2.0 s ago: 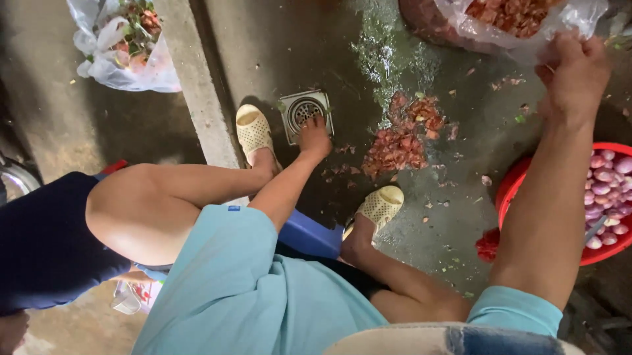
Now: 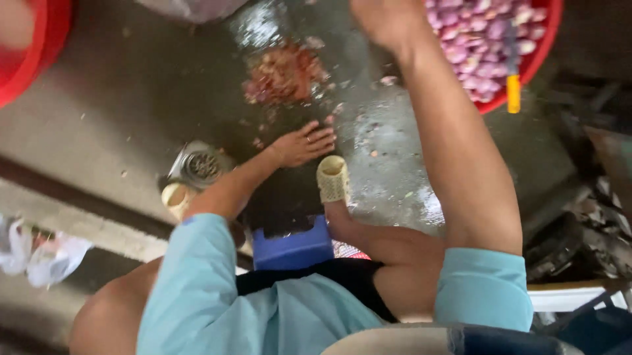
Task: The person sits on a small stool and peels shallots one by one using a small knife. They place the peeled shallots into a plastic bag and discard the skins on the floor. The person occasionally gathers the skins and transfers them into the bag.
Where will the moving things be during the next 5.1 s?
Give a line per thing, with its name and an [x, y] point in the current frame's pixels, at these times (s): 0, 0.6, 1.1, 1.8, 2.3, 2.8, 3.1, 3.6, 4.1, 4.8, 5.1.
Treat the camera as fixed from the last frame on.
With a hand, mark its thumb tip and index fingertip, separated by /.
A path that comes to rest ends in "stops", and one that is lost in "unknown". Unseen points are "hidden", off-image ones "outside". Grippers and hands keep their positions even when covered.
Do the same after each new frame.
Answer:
clear plastic bag of shallot skins: [193, 8] [193, 8] [193, 8] [193, 8] [193, 8] outside outside outside outside outside outside
pile of shallot skins: [284, 75] [284, 75] [284, 75] [284, 75] [310, 78] [285, 80] [286, 91] [225, 30] [267, 92] [267, 92] [297, 77]
left hand: [317, 154]/[335, 148] [369, 115]/[404, 90] [337, 2]/outside [245, 83]/[219, 43] [326, 96]/[317, 54] [335, 86]/[333, 65] [310, 128]/[312, 94] [243, 17]/[254, 27] outside [285, 139]/[276, 105] [292, 107]/[262, 73]

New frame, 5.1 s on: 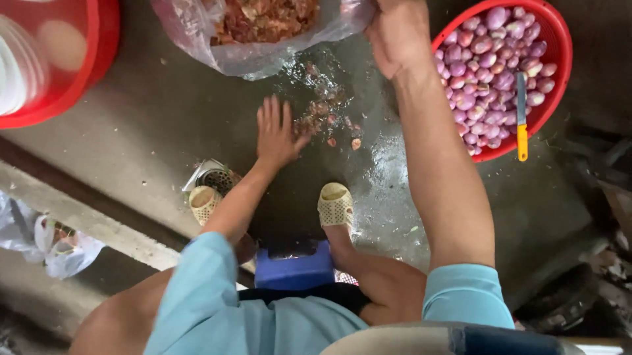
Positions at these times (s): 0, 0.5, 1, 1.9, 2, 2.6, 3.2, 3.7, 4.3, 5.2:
clear plastic bag of shallot skins: [262, 28] [261, 28] [257, 33] [263, 1] outside outside [225, 58] [224, 98] [227, 87] [12, 256]
pile of shallot skins: [318, 118] [323, 133] [309, 119] hidden hidden hidden hidden hidden hidden hidden
left hand: [311, 135]/[287, 103] [361, 157]/[376, 132] [314, 163]/[314, 126] [258, 101]/[261, 95] [242, 100]/[244, 93] outside outside [174, 115]/[157, 54] [246, 54]/[250, 53] outside
right hand: outside outside outside/[373, 15] outside outside/[362, 0] outside [229, 6]/[222, 9] [252, 138]/[252, 39] [232, 101]/[211, 84] [223, 147]/[228, 121]

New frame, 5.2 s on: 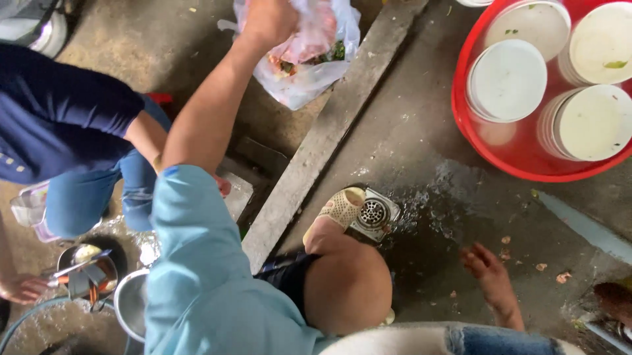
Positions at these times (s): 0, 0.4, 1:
left hand: [287, 14]/[289, 10] [276, 64]/[276, 57] [333, 76]/[337, 69]
right hand: [471, 255]/[475, 244] [473, 250]/[476, 247] [478, 264]/[485, 258]

